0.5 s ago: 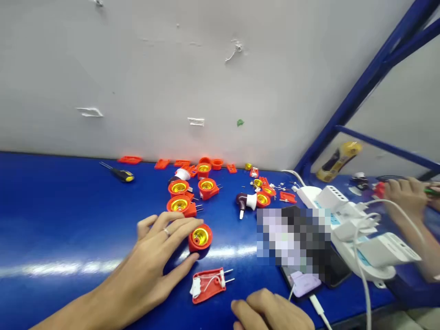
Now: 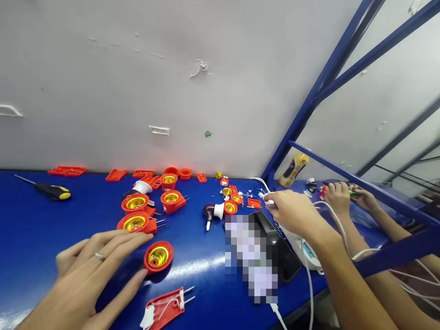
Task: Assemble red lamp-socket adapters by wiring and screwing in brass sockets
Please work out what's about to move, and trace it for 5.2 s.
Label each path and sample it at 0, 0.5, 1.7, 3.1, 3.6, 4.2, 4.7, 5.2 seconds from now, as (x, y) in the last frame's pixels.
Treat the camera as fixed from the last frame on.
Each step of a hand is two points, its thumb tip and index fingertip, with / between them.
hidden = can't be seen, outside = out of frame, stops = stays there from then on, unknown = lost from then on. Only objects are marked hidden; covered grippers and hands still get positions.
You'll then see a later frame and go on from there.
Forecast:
red adapter cover plate: (201, 177) (201, 177) (201, 177) (201, 177) (202, 181) (157, 298) (129, 309) (137, 306)
small screwdriver with dark purple handle: hidden hidden hidden hidden hidden (186, 265) (169, 268) (177, 272)
left hand: (135, 264)/(150, 239) (133, 267)/(149, 247) (115, 289)/(143, 284) (115, 287)/(135, 290) (121, 282)/(142, 280) (123, 314)/(135, 298) outside/(126, 275) (129, 322)/(134, 291)
right hand: (269, 204)/(270, 204) (254, 195)/(257, 195) (239, 220)/(248, 217) (201, 182)/(204, 175) (200, 180)/(204, 172) (162, 289)/(175, 299) (125, 296)/(157, 299) (139, 293)/(164, 303)

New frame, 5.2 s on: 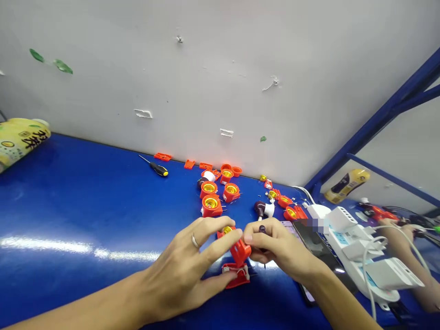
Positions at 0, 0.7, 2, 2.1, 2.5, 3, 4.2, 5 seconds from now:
red adapter cover plate: (239, 248) (238, 258) (246, 249) (247, 244) (247, 258) (241, 267) (229, 232) (228, 238)
small screwdriver with dark purple handle: (263, 236) (259, 239) (264, 235) (263, 235) (250, 241) (250, 243) (242, 263) (242, 272)
left hand: (231, 258)/(241, 237) (229, 261)/(246, 245) (222, 253)/(235, 235) (219, 250)/(237, 242) (232, 271)/(250, 282) (225, 257)/(250, 241) (235, 230)/(228, 237) (230, 244)/(239, 233)
right hand: (241, 240)/(252, 254) (235, 242)/(249, 258) (246, 240)/(253, 252) (246, 236)/(257, 252) (236, 250)/(257, 263) (237, 252)/(249, 268) (238, 238)/(228, 230) (234, 247)/(228, 248)

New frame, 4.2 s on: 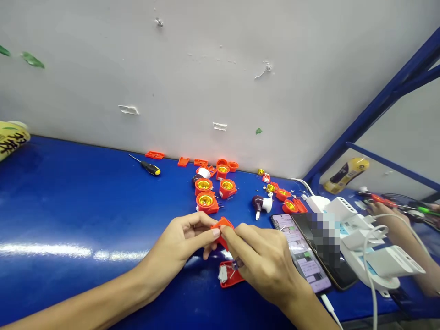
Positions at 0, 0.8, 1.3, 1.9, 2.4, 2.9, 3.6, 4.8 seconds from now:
red adapter base with prongs and white wires: (230, 273) (230, 273) (230, 273) (230, 273) (230, 273) (230, 273) (230, 273) (244, 274)
red adapter cover plate: (223, 232) (222, 238) (226, 246) (226, 233) (226, 234) (232, 242) (230, 259) (241, 269)
small screwdriver with dark purple handle: (236, 264) (236, 274) (268, 278) (253, 293) (249, 294) (253, 272) (249, 275) (273, 275)
left hand: (229, 230)/(222, 236) (224, 244)/(234, 232) (233, 259)/(222, 240) (225, 220)/(230, 270) (225, 221)/(228, 270) (234, 241)/(235, 277) (229, 245)/(234, 245) (229, 263)/(239, 277)
right hand: (232, 237)/(222, 230) (227, 248)/(222, 249) (251, 246)/(245, 248) (233, 260)/(225, 250) (236, 263)/(224, 251) (234, 248)/(236, 242) (240, 248)/(228, 249) (258, 276)/(247, 256)

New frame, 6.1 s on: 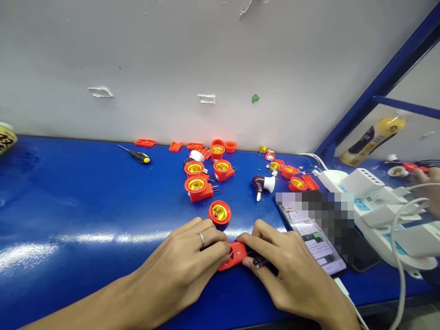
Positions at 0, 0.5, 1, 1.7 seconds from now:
small screwdriver with dark purple handle: (261, 261) (265, 262) (262, 262) (313, 274)
right hand: (250, 258)/(240, 251) (252, 256)/(240, 241) (250, 258)/(240, 247) (290, 256)/(275, 234)

